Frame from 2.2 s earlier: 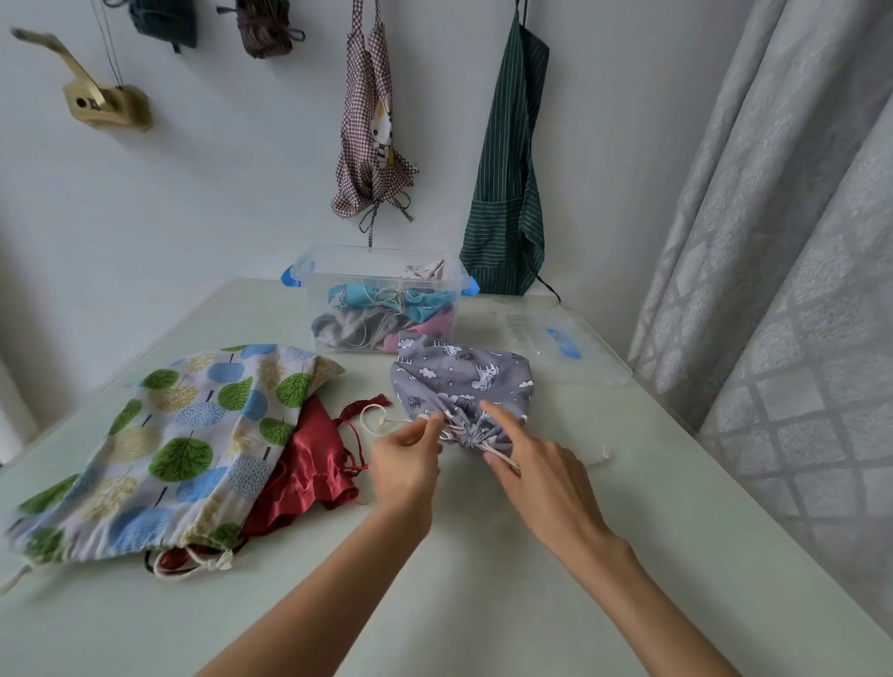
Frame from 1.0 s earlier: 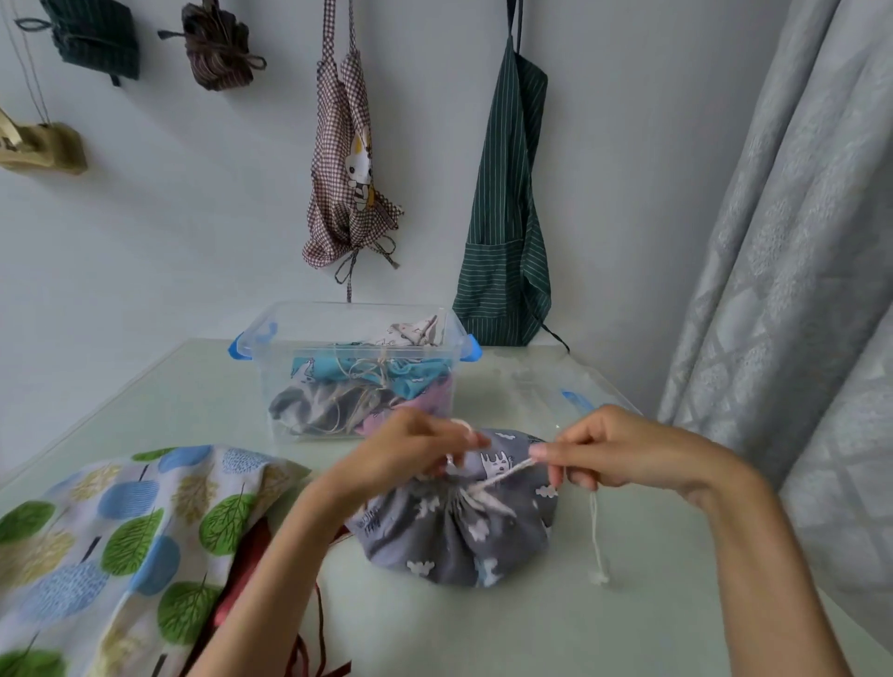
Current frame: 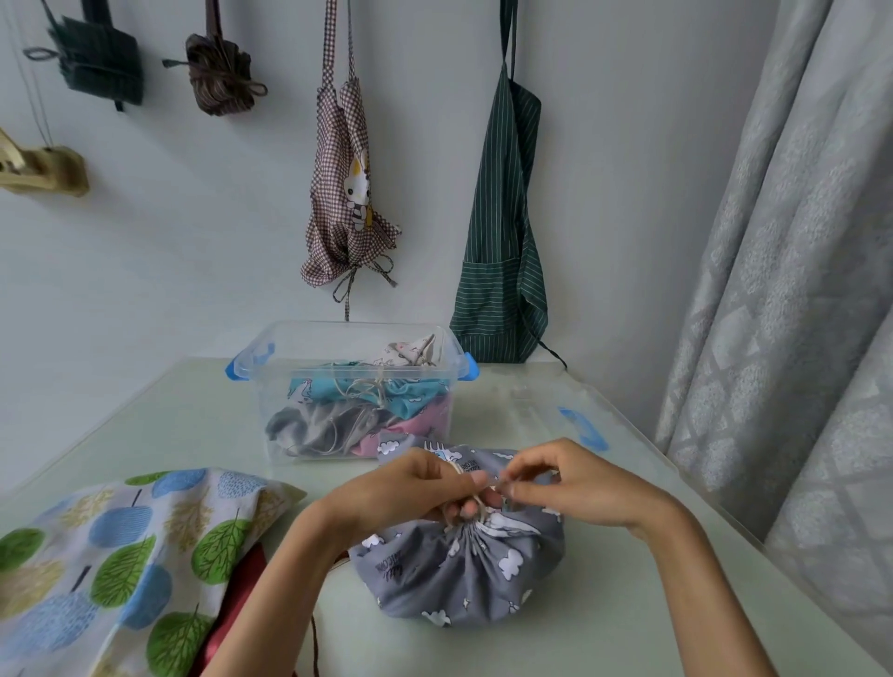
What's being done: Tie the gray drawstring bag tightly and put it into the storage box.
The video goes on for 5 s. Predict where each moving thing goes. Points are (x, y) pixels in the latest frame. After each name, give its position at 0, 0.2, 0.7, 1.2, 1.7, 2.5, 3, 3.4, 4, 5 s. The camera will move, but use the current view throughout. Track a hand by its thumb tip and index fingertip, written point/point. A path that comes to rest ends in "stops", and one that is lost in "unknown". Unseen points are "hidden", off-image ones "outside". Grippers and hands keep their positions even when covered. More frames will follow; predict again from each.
gray drawstring bag: (460, 547) (462, 534) (456, 525) (455, 514) (457, 525) (477, 494) (468, 511) (459, 518) (474, 460) (449, 508)
left hand: (490, 471)/(494, 504) (475, 461)/(489, 484) (463, 465)/(475, 457) (451, 443)/(451, 436) (471, 446)/(475, 444) (471, 406)/(459, 432) (464, 415)/(463, 442) (469, 421)/(476, 442) (435, 388)/(440, 424) (415, 406)/(425, 414)
right hand: (494, 488)/(489, 492) (516, 436)/(507, 439) (499, 486)/(490, 489) (470, 438)/(460, 460) (465, 450)/(458, 452) (523, 404)/(519, 397) (547, 411)/(535, 383) (473, 463)/(452, 449) (535, 389)/(525, 410) (489, 479)/(505, 509)

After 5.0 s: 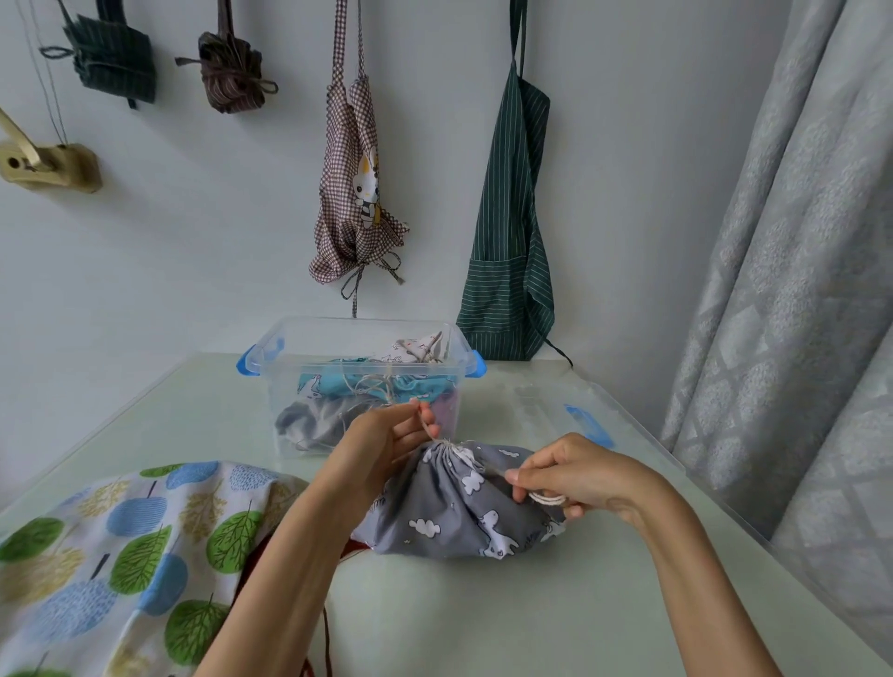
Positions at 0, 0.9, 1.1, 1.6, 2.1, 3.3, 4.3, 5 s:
gray drawstring bag: (458, 503) (475, 555) (472, 544) (465, 528) (463, 516) (472, 505) (492, 497) (457, 512)
left hand: (424, 402)/(435, 410) (531, 525)/(537, 555) (507, 487)/(525, 518) (478, 468)/(489, 479) (471, 466)/(464, 449) (481, 429)/(475, 421) (479, 422)/(466, 444) (420, 545)/(420, 443)
right hand: (497, 474)/(513, 504) (481, 434)/(482, 442) (515, 459)/(490, 449) (513, 477)/(515, 486) (505, 437)/(502, 454) (488, 426)/(484, 425) (572, 372)/(566, 442) (471, 521)/(487, 474)

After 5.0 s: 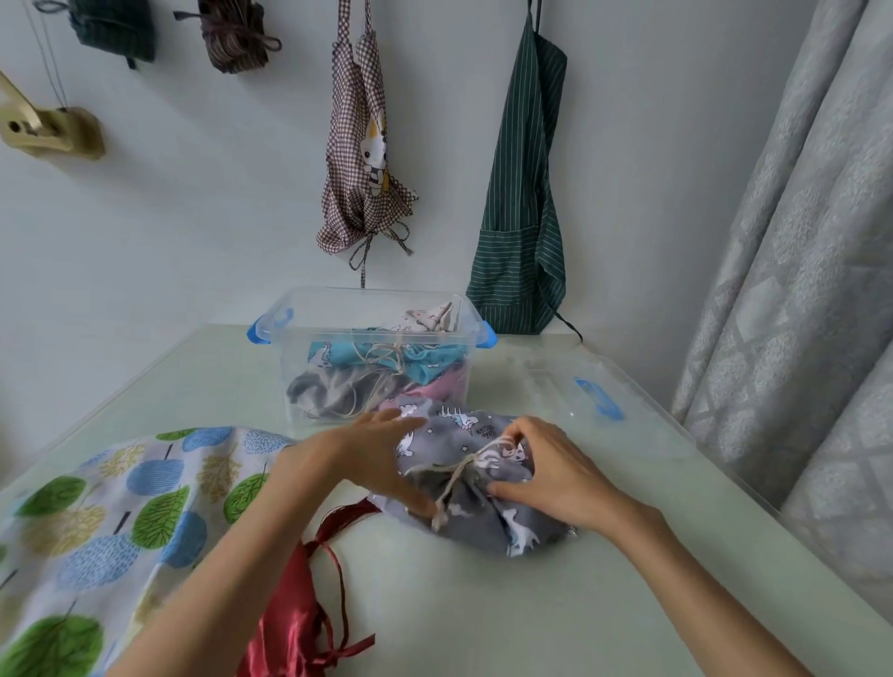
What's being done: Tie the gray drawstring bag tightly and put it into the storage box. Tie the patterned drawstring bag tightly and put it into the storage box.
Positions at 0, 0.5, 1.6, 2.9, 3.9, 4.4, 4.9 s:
gray drawstring bag: (469, 477) (479, 474) (369, 336) (364, 359) stops
tree-patterned drawstring bag: (147, 523) (147, 523) (147, 523) (171, 610) (429, 502) (432, 494) (453, 480)
red satin drawstring bag: (286, 614) (286, 614) (286, 614) (309, 653) (553, 628) stops
left hand: (433, 508)/(431, 411) (451, 467)/(452, 413) (324, 312)/(338, 294) (254, 607)/(253, 502) (362, 520)/(322, 546) (380, 563)/(372, 584) (281, 526)/(296, 564)
right hand: (482, 486)/(498, 442) (506, 475)/(501, 425) (411, 326)/(406, 316) (309, 609)/(299, 544) (522, 548)/(539, 570) (479, 615)/(494, 630) (672, 523)/(671, 567)

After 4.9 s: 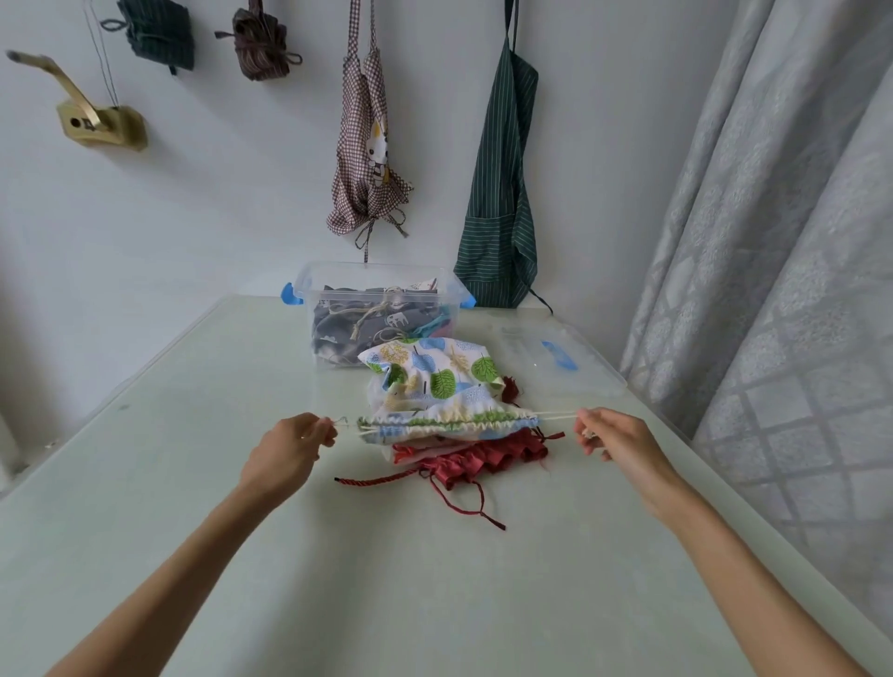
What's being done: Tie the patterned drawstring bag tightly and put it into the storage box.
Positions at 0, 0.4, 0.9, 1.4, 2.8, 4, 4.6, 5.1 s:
tree-patterned drawstring bag: (440, 388) (440, 401) (441, 397) (442, 393) (433, 405) (427, 382) (441, 386) (437, 385)
left hand: (325, 416)/(335, 440) (312, 433)/(302, 397) (409, 448)/(392, 485) (344, 425)/(335, 458) (399, 455)/(403, 489) (419, 336)/(431, 343) (498, 401)/(487, 427) (461, 365)/(476, 389)
right hand: (582, 413)/(578, 437) (582, 444)/(583, 433) (502, 450)/(521, 472) (558, 440)/(573, 467) (455, 469)/(460, 499) (447, 375)/(463, 378) (460, 311)/(469, 343) (459, 387)/(445, 381)

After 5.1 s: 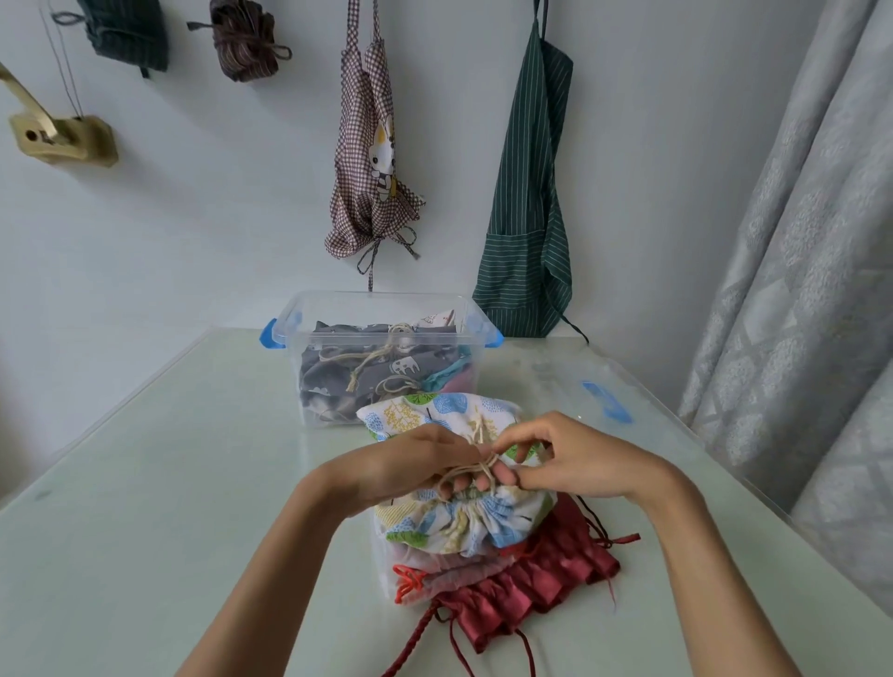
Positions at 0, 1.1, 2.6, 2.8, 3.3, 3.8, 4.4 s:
tree-patterned drawstring bag: (460, 475) (461, 466) (464, 464) (463, 462) (459, 463) (462, 445) (469, 469)
left hand: (495, 448)/(518, 486) (472, 440)/(471, 436) (448, 387)/(456, 405) (433, 382)/(447, 392) (422, 394)/(431, 397) (380, 380)/(374, 362) (441, 393)/(432, 394)
right hand: (492, 478)/(471, 467) (483, 429)/(461, 421) (537, 391)/(535, 370) (560, 384)/(553, 378) (560, 441)/(545, 473) (611, 350)/(618, 378) (535, 408)/(545, 399)

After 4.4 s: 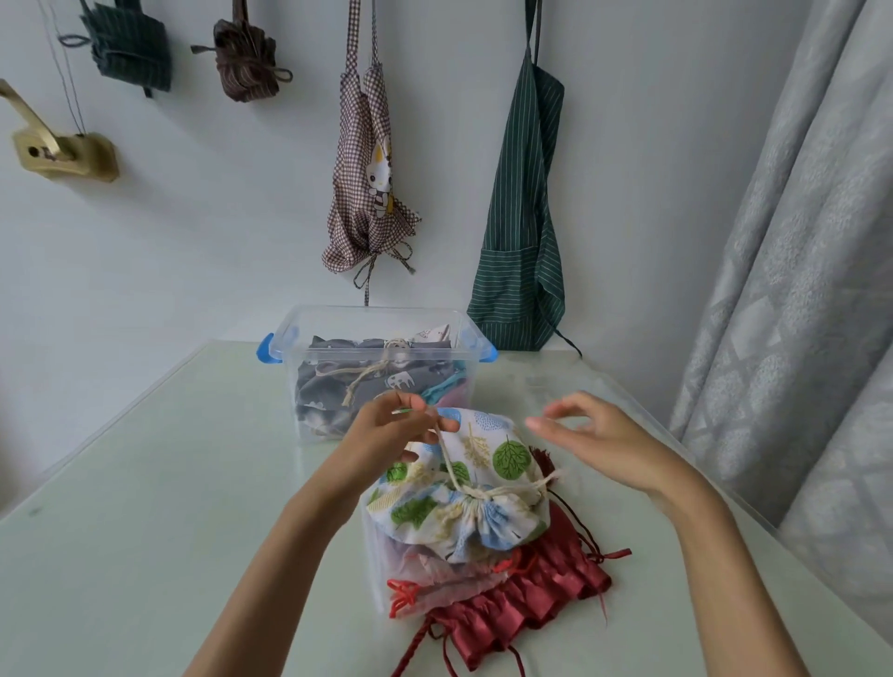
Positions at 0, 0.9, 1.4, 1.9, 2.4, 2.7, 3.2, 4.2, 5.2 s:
tree-patterned drawstring bag: (463, 484) (459, 484) (456, 480) (453, 468) (444, 483) (453, 488) (457, 489) (458, 480) (454, 476)
left hand: (436, 409)/(427, 410) (451, 410)/(435, 436) (448, 421)/(448, 420) (411, 391)/(428, 392) (440, 415)/(447, 434) (495, 485)/(499, 506) (503, 469)/(498, 510) (454, 451)/(460, 431) (458, 409)/(451, 410)
right hand: (527, 424)/(537, 415) (444, 461)/(461, 427) (464, 448)/(473, 443) (488, 422)/(487, 433) (468, 468)/(493, 498) (502, 402)/(548, 452) (514, 445)/(482, 417) (491, 417)/(479, 424) (468, 407)/(463, 409)

